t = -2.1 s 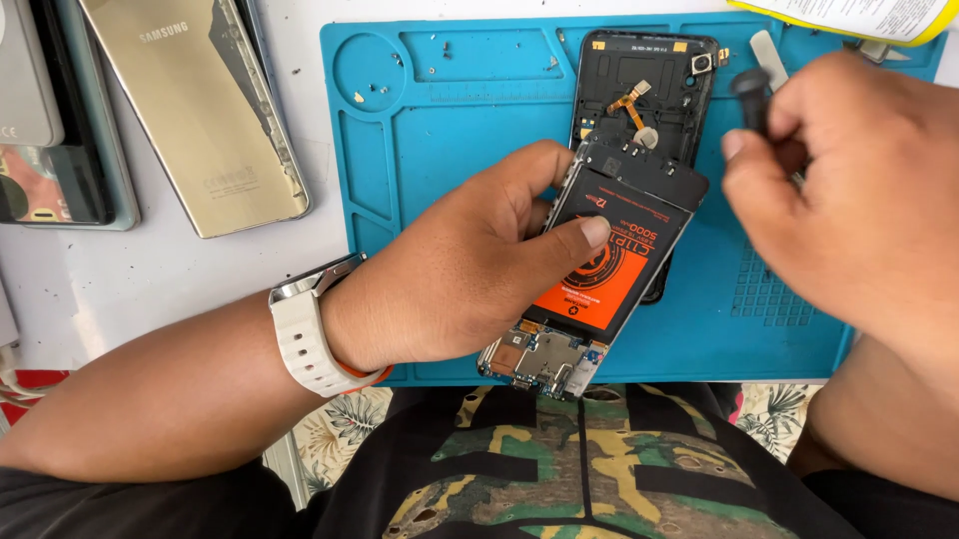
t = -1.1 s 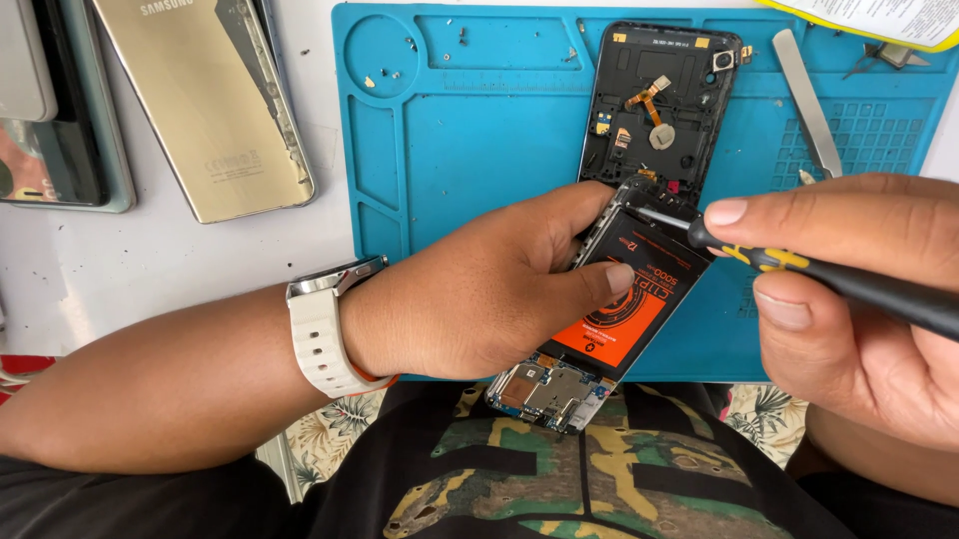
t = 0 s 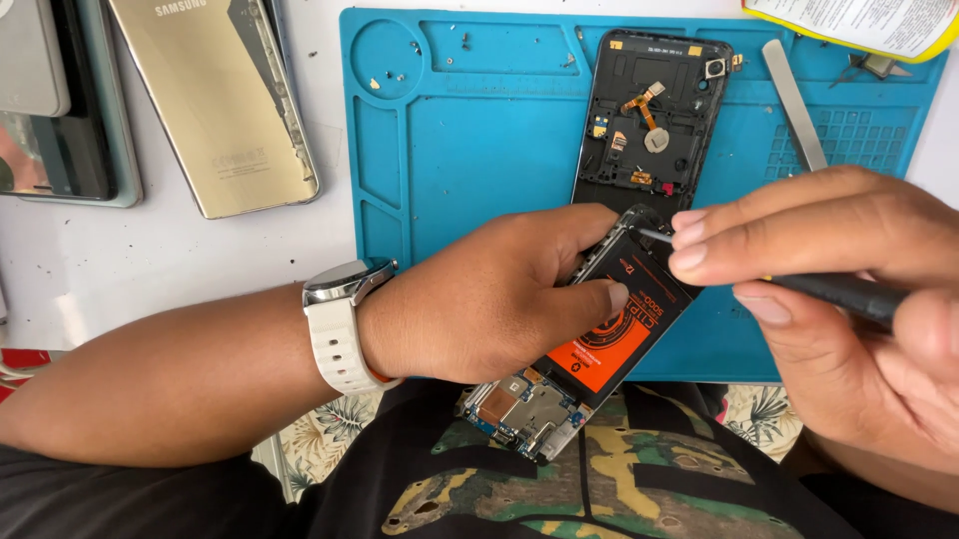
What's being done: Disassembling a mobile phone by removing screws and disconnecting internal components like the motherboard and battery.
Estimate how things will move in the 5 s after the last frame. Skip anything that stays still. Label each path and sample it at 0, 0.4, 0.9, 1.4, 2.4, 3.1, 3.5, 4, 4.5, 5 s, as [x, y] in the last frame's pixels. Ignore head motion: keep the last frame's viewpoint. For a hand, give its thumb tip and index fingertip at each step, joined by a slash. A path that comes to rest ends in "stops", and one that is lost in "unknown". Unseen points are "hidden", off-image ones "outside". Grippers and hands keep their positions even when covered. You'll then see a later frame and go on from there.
opened phone with orange battery: [586, 332] [600, 333] [603, 340] [607, 341] [598, 336] [599, 325] [593, 326] [580, 333] [576, 356] [586, 332]
black and yellow screwdriver: [794, 281] [827, 295] [885, 290] [890, 300] [919, 256] [929, 271] [958, 218] [648, 267] [664, 232] [773, 158]
left hand: [621, 289]/[616, 290] [633, 289]/[624, 297] [641, 291]/[648, 290] [654, 288]/[660, 281] [640, 282]/[646, 289] [638, 274]/[643, 279] [633, 277]/[647, 284] [622, 287]/[607, 300] [621, 329]/[632, 307] [614, 307]/[684, 244]
right hand: [803, 280]/[706, 265] [767, 299]/[931, 368] unknown

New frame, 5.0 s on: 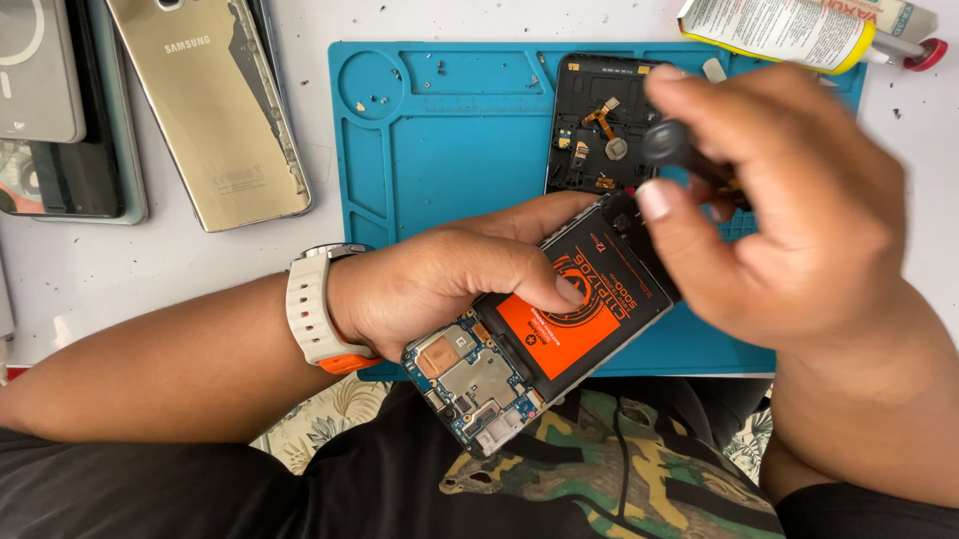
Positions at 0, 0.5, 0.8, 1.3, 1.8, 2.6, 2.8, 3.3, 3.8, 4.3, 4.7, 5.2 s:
opened phone with orange battery: [545, 320] [549, 276] [552, 277] [574, 282] [567, 296] [576, 294] [575, 292] [576, 294] [576, 293] [573, 304] stops
black and yellow screwdriver: [694, 159] [855, 221] [818, 237] [842, 227] [834, 218] [780, 240] [774, 240] [780, 246] [789, 254] [738, 231] [758, 222] [754, 232]
left hand: [563, 293]/[632, 240] [505, 115]/[647, 197] [495, 118]/[655, 187] [491, 111]/[669, 174] [469, 126]/[658, 170] [586, 314]/[643, 255] [582, 313]/[638, 246] [592, 307]/[640, 256] [591, 308]/[637, 251] [590, 314]/[636, 260] [587, 320]/[646, 254] [582, 336]/[643, 260]
right hand: [659, 168]/[671, 84] [888, 257]/[852, 184] [779, 246]/[783, 204] [787, 223]/[784, 186] [804, 225]/[770, 180] [731, 244]/[709, 188] [723, 244]/[704, 190] [703, 258]/[858, 144] [698, 246]/[702, 193] [676, 253]/[787, 236] [700, 235]/[837, 224] [698, 244]/[793, 232]

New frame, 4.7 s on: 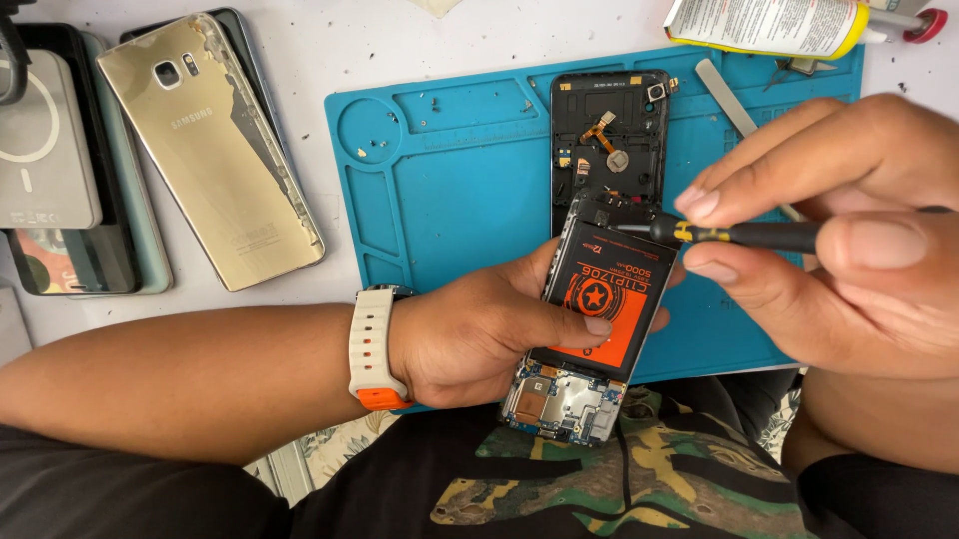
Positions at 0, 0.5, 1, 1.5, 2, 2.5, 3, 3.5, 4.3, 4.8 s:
opened phone with orange battery: [589, 319] [590, 324] [589, 320] [588, 310] [589, 312] [596, 313] [594, 309] [593, 304] [595, 296] [596, 296]
black and yellow screwdriver: [764, 235] [761, 241] [770, 258] [756, 241] [759, 228] [760, 238] [747, 236] [797, 187] [823, 195] [827, 204]
left hand: [604, 337]/[656, 258] [601, 354]/[654, 265] [605, 344]/[652, 273] [606, 333]/[643, 259] [609, 335]/[643, 255] [617, 332]/[652, 241] [616, 327]/[649, 253] [613, 326]/[651, 229] [613, 318]/[650, 224] [612, 319]/[646, 227]
right hand: [708, 244]/[843, 246] [706, 251]/[800, 248] [694, 253]/[806, 295] [697, 251]/[814, 244] [703, 244]/[863, 186] [727, 264]/[864, 233] [689, 268]/[816, 256] [761, 193]/[727, 178] [791, 202]/outside [798, 214]/outside

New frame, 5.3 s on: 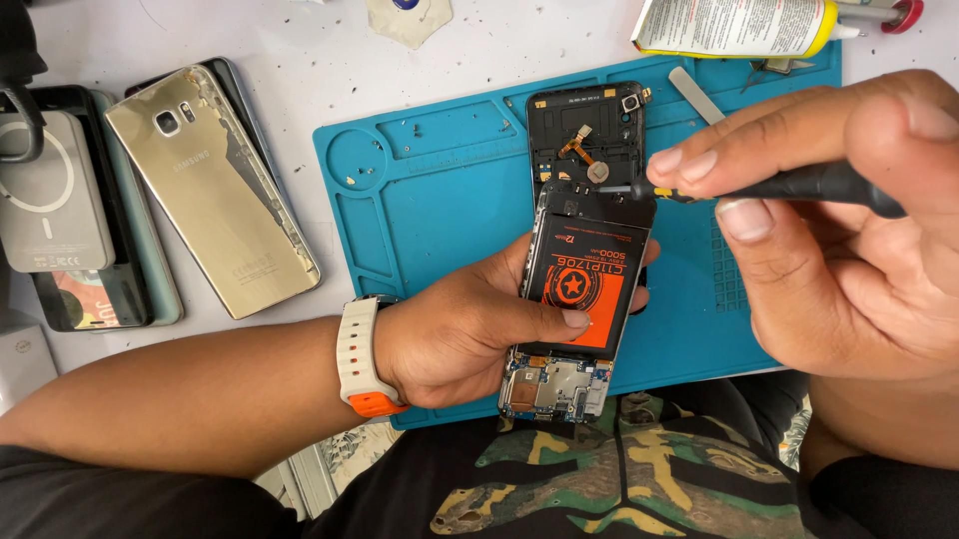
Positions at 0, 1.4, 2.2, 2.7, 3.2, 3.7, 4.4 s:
black and yellow screwdriver: [764, 189] [757, 199] [768, 198] [767, 216] [774, 206] [777, 206] [763, 214]
left hand: [587, 326]/[628, 233] [587, 352]/[635, 245] [586, 342]/[630, 238] stops
right hand: [756, 197]/[897, 111] [747, 217]/[866, 118] [760, 214]/[899, 104] [744, 237]/[881, 204] [718, 236]/[890, 169] [728, 206]/[732, 175] [730, 222]/[880, 212]

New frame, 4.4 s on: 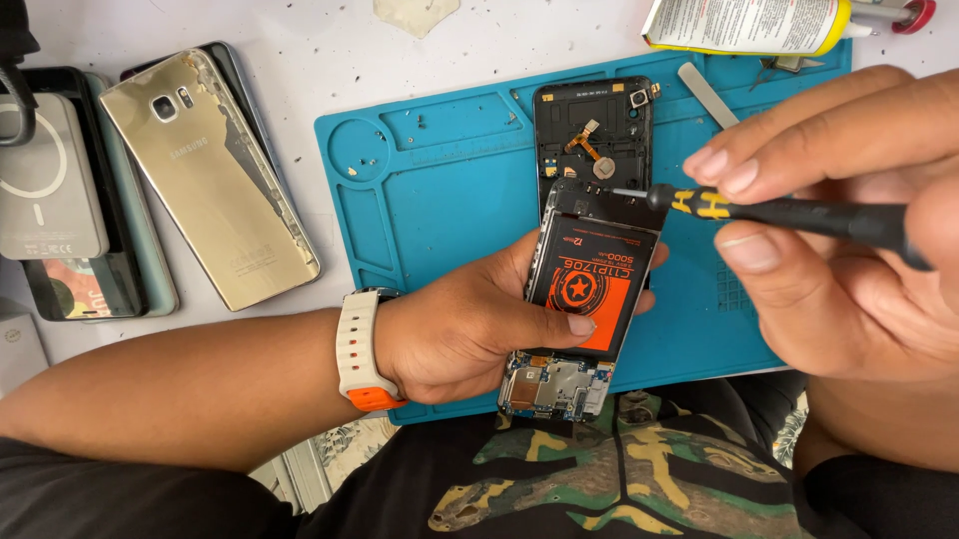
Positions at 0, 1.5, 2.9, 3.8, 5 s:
black and yellow screwdriver: [787, 213] [791, 216] [805, 194] [811, 178] [809, 217]
right hand: [746, 221]/[924, 212] [708, 228]/[932, 203] [744, 203]/[728, 174] [796, 204]/[732, 133] [709, 243]/[768, 149]

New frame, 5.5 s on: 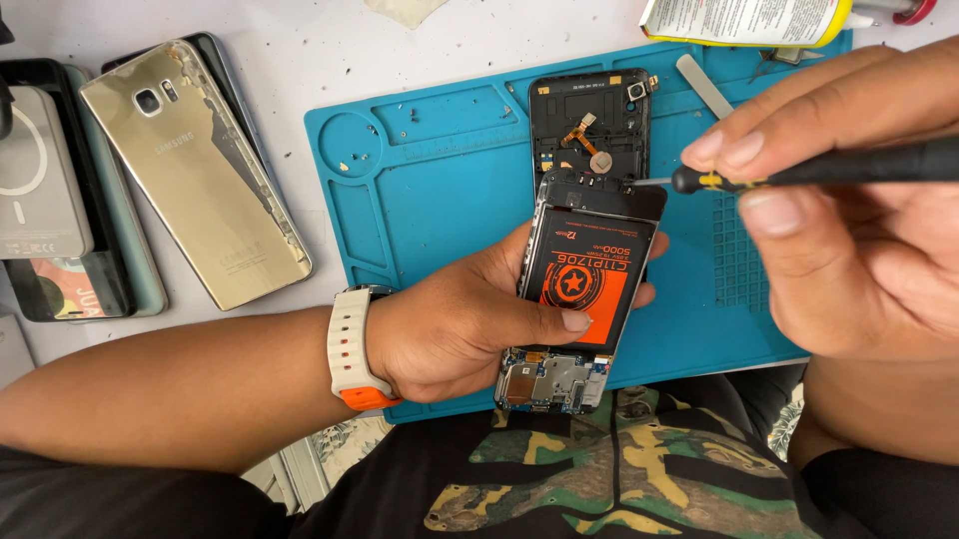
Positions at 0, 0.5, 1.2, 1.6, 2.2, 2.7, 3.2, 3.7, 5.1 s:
black and yellow screwdriver: [817, 169] [829, 164] [816, 169] [815, 181] [816, 192] [818, 205] [823, 179] [821, 197] [818, 224]
left hand: [587, 328]/[629, 222] [584, 314]/[626, 210] [586, 306]/[623, 198] [579, 314]/[623, 198] [576, 317]/[621, 197] [577, 315]/[623, 201] [580, 314]/[619, 201] [581, 315]/[625, 205] [587, 342]/[640, 250]
right hand: [771, 172]/[747, 158] [827, 164]/[803, 127] [808, 166]/[780, 133] [730, 193]/[779, 144] [751, 200]/[771, 143] [727, 245]/[789, 149] [780, 179]/[742, 165] [780, 259]/[778, 135] [833, 296]/[812, 196]

